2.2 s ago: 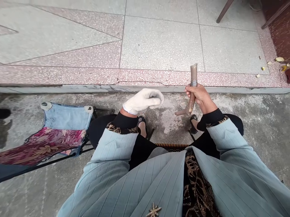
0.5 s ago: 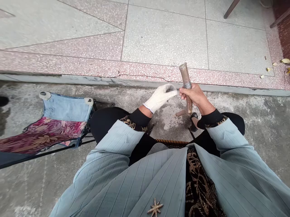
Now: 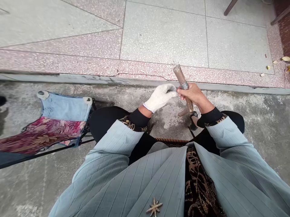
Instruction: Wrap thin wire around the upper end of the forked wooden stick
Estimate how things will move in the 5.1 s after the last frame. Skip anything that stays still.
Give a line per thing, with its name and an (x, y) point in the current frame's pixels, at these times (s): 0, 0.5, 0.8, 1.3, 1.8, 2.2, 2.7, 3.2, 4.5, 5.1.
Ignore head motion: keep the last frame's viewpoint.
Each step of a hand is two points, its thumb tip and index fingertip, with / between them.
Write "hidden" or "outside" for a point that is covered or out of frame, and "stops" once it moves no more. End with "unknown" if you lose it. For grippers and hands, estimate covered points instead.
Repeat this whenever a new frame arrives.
forked wooden stick with wire wrapping: (186, 92) (188, 92) (188, 92) (190, 92) (189, 94) (188, 93) (188, 94) (187, 92) (189, 98) (188, 98)
left hand: (176, 94)/(175, 95) (175, 92)/(173, 96) (173, 90)/(173, 91) (176, 93)/(175, 96) (178, 93)/(176, 96) (176, 91)/(177, 91) (175, 95)/(179, 93) (176, 89)/(176, 89) (178, 97)/(181, 87) (173, 91)/(176, 95)
right hand: (176, 91)/(179, 90) (177, 91)/(179, 91) (176, 91)/(179, 91) (181, 95)/(181, 94) (182, 98)/(181, 96) (181, 94)/(181, 91) (180, 92)/(181, 91) (177, 88)/(181, 88) (189, 74)/(183, 94) (188, 75)/(181, 90)

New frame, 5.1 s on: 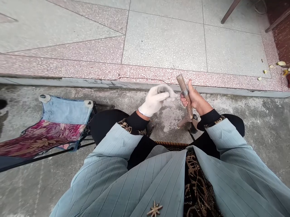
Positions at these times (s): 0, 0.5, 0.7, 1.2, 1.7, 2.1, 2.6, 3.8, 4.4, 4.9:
forked wooden stick with wire wrapping: (188, 101) (186, 101) (186, 100) (189, 100) (189, 99) (183, 105) (183, 104) (179, 103) (179, 109) (182, 115)
left hand: (174, 95)/(176, 98) (171, 96)/(177, 90) (168, 91)/(174, 78) (160, 79)/(163, 65) (163, 81)/(163, 65) (169, 89)/(173, 74) (165, 94)/(175, 82) (174, 103)/(182, 98) (173, 105)/(183, 105) (176, 110)/(186, 112)
right hand: (187, 79)/(181, 94) (184, 82)/(180, 95) (183, 82)/(181, 96) (188, 80)/(184, 95) (187, 81)/(181, 95) (181, 98)/(178, 102) (177, 96)/(179, 102) (181, 99)/(176, 93) (185, 94)/(183, 91) (182, 96)/(179, 99)

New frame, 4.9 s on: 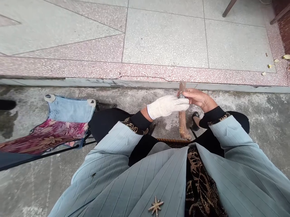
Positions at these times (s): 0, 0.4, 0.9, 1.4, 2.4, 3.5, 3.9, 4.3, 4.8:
forked wooden stick with wire wrapping: (182, 111) (186, 91) (195, 70) (229, 87) (183, 90) (202, 80) (206, 79) (201, 80) (198, 81)
left hand: (176, 106)/(187, 108) (173, 89)/(180, 89) (161, 81)/(171, 81) (148, 72)/(162, 83) (182, 87)/(181, 88) (177, 93)/(182, 98) (177, 98)/(182, 95) (179, 95)/(182, 97) (186, 99)/(185, 85)
right hand: (182, 92)/(179, 95) (193, 73)/(194, 80) (215, 70)/(210, 75) (226, 61)/(220, 66) (176, 86)/(172, 82) (195, 70)/(198, 78) (203, 62)/(204, 76) (197, 67)/(200, 79) (194, 64)/(195, 76)

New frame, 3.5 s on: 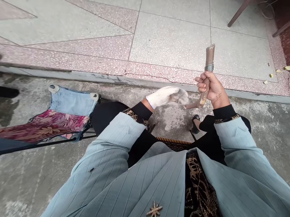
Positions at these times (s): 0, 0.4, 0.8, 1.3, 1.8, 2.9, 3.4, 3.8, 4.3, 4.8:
forked wooden stick with wire wrapping: (207, 80) (211, 79) (206, 80) (203, 81) (200, 80) (196, 84) (199, 94) (199, 97) (189, 99) (187, 96)
left hand: (181, 91)/(186, 96) (181, 96)/(186, 94) (184, 94)/(185, 96) (189, 98)/(189, 84) (184, 84)/(185, 88) (177, 95)/(180, 96) (176, 104)/(179, 104) (178, 105)/(180, 109) (183, 110)/(181, 112) (179, 98)/(182, 106)
right hand: (201, 69)/(203, 78) (210, 63)/(209, 76) (203, 66)/(205, 79) (201, 64)/(200, 75) (193, 69)/(196, 77) (190, 95)/(193, 93) (192, 104)/(194, 101) (191, 106)/(192, 103) (184, 105)/(185, 101) (182, 102)/(185, 100)

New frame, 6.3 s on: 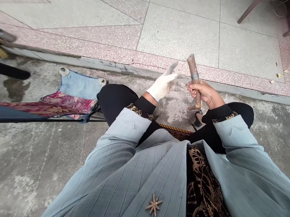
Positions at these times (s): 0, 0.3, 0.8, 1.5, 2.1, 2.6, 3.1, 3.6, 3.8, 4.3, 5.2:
forked wooden stick with wire wrapping: (196, 84) (198, 84) (192, 94) (198, 83) (199, 80) (193, 88) (207, 81) (230, 68) (232, 72) (240, 69) (237, 67)
left hand: (178, 73)/(180, 65) (178, 71)/(180, 64) (180, 75)/(184, 75) (183, 84)/(185, 86) (176, 82)/(177, 86) (174, 80)/(176, 82) unknown
right hand: (189, 88)/(189, 85) (190, 86)/(191, 84) (191, 103)/(189, 99) (195, 76)/(193, 86) (195, 76)/(194, 78) (192, 92)/(189, 88) (215, 85)/(206, 77) (240, 65)/(231, 62) (245, 67)/(230, 66) (252, 67)/(229, 67) (248, 62)/(236, 63)

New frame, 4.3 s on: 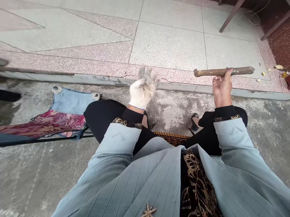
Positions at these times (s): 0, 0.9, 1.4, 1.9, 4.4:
forked wooden stick with wire wrapping: (223, 72) (220, 70) (202, 77) (191, 94) (190, 88)
left hand: (146, 78)/(146, 66) (142, 73)/(146, 65) (155, 80)/(144, 65) (158, 80)/(153, 72) (161, 78)/(163, 90)
right hand: (232, 70)/(214, 71) (229, 65)/(220, 67) (202, 70)/(200, 75) (183, 99)/(185, 95) (180, 88)/(186, 87)

